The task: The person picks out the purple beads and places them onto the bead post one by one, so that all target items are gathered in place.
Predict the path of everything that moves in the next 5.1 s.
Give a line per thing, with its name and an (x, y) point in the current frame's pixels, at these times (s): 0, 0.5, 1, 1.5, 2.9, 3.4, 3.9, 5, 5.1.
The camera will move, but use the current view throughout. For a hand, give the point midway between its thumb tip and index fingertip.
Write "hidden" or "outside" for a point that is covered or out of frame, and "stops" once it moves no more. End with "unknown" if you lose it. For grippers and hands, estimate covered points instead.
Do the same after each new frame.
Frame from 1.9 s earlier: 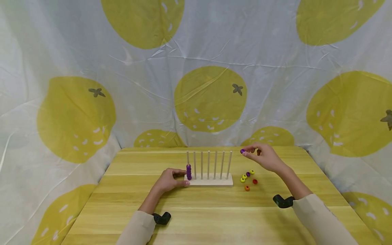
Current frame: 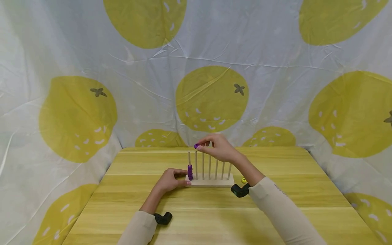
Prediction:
purple bead: (196, 146) (190, 148) (189, 150) (189, 155) (190, 164) stops
right hand: (192, 148) (186, 151) (184, 153) (185, 153) (202, 149) (223, 147) (240, 151) (248, 169) (248, 170)

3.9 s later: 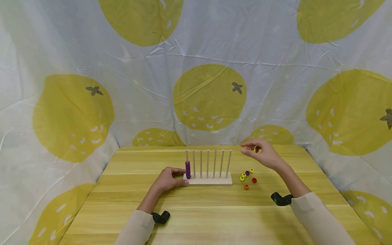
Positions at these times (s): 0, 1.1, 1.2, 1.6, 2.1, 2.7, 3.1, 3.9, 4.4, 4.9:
purple bead: (247, 173) (247, 173) (247, 173) (247, 173) (247, 172) (248, 171) (249, 167) (242, 149) (231, 144) (219, 142)
right hand: (238, 149) (246, 167) (246, 169) (245, 172) (243, 173) (244, 173) (245, 168) (237, 152) (226, 145) (214, 144)

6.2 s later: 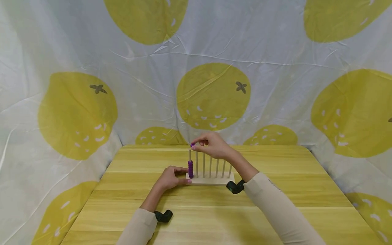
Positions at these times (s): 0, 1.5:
purple bead: (192, 145) (191, 159)

